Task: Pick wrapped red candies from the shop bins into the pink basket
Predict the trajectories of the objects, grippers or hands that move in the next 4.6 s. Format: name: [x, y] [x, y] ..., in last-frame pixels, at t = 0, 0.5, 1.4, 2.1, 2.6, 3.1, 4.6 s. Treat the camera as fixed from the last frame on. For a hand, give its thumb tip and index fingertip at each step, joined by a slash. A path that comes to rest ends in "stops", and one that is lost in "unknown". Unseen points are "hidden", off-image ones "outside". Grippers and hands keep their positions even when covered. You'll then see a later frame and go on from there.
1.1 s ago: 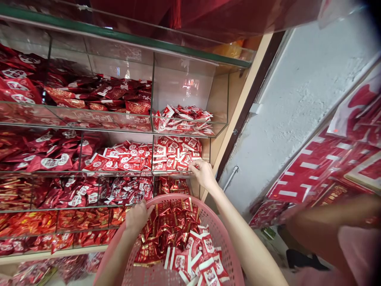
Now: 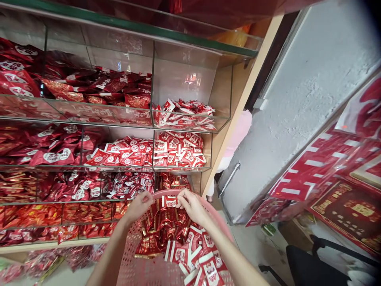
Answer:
red candy packet with white ends: [171, 202] [165, 207] [191, 206] [213, 238] hidden hidden hidden
left hand: [155, 198]/[154, 200] [159, 203]/[159, 205] [159, 202]/[161, 201] [155, 194]/[149, 195] stops
right hand: [179, 196]/[179, 202] [172, 199]/[172, 204] [200, 200]/[201, 204] [208, 230]/[211, 226] [218, 237]/[213, 235] [214, 218]/[209, 221] [197, 206]/[195, 193]

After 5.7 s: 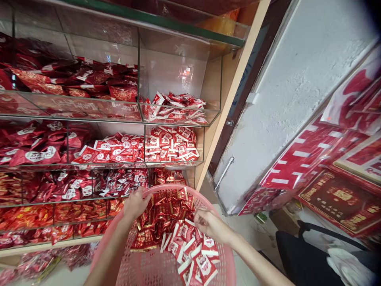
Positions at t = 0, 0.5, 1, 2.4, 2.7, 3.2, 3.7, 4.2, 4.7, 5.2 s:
right hand: [199, 227]/[198, 227] [173, 233]/[168, 232] [180, 238]/[180, 234] [162, 261]/[159, 256] [160, 265]/[156, 259] [157, 285]/[151, 268] [171, 242]/[166, 237] [173, 242]/[168, 237] [167, 148]/[170, 150] [171, 146]/[172, 152]

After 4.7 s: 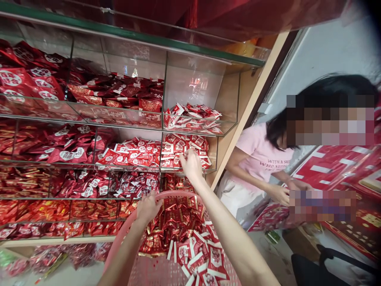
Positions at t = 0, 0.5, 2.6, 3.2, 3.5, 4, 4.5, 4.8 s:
pink plastic basket: [173, 248] [173, 250] [170, 252] [173, 249] [175, 249] [173, 252] [172, 256] [172, 256]
red candy packet with white ends: hidden [185, 154] [201, 240] hidden hidden hidden hidden hidden
red candy packet with white ends: hidden hidden hidden [182, 151] [184, 152] [213, 212] [227, 283] outside
right hand: [182, 154]/[185, 156] [185, 153]/[186, 159] [206, 231]/[200, 232] [183, 154]/[183, 153] [186, 151]/[188, 154] [216, 203]/[216, 207] [225, 272]/[228, 274] outside

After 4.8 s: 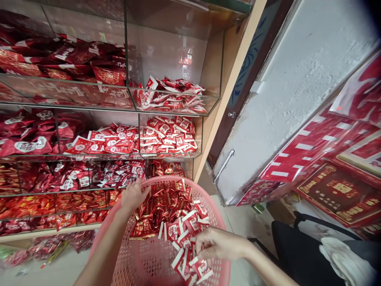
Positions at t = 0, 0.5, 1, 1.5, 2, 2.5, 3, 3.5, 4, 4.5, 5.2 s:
pink plastic basket: [159, 237] [159, 236] [160, 235] [161, 228] [161, 226] [160, 231] [159, 231] [159, 231] [159, 229] [160, 227] [159, 230]
red candy packet with white ends: hidden hidden hidden hidden [174, 128] [173, 151] [189, 203] [189, 208] hidden hidden hidden
right hand: [199, 260]/[201, 260] [211, 261]/[208, 268] [212, 234]/[209, 240] [180, 144]/[177, 144] [176, 136]/[174, 137] [185, 150]/[187, 150] [191, 196]/[199, 196] [195, 203]/[194, 201] [193, 200]/[191, 203] [173, 149]/[172, 148] [174, 133]/[172, 136]

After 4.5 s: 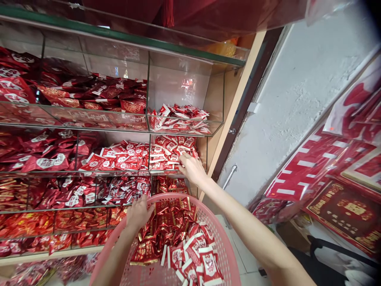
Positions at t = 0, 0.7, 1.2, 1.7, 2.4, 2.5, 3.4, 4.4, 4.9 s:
pink plastic basket: [166, 250] [164, 254] [163, 257] [164, 258] [165, 255] [165, 254] [166, 250] [163, 257] [163, 255]
red candy packet with white ends: hidden [181, 153] [209, 228] [208, 236] hidden hidden hidden hidden hidden
red candy packet with white ends: hidden hidden hidden hidden hidden hidden [191, 169] [220, 250] [215, 247]
right hand: [181, 166]/[180, 165] [183, 152]/[180, 154] [211, 219]/[212, 220] [210, 227]/[213, 227] [208, 202]/[211, 207] [204, 187]/[206, 191] [194, 165]/[193, 159] [218, 244]/[215, 245] [217, 234]/[208, 239]

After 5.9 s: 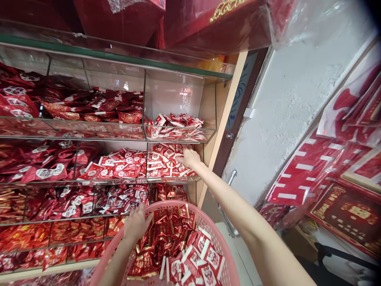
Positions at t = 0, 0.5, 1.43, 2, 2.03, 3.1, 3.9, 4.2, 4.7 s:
pink plastic basket: [165, 257] [166, 255] [161, 270] [161, 271] [161, 270] [162, 262] [162, 266] stops
red candy packet with white ends: hidden [181, 158] [192, 221] [210, 226] [212, 225] [199, 244] stops
red candy packet with white ends: hidden hidden hidden hidden hidden hidden [187, 158] [192, 164] [214, 236]
right hand: [177, 158]/[183, 151] [179, 160]/[184, 151] [191, 240]/[187, 210] [207, 240]/[203, 219] [208, 235]/[205, 217] [189, 178]/[191, 178] [182, 170]/[186, 160] [190, 173]/[194, 166] [218, 234]/[223, 239]

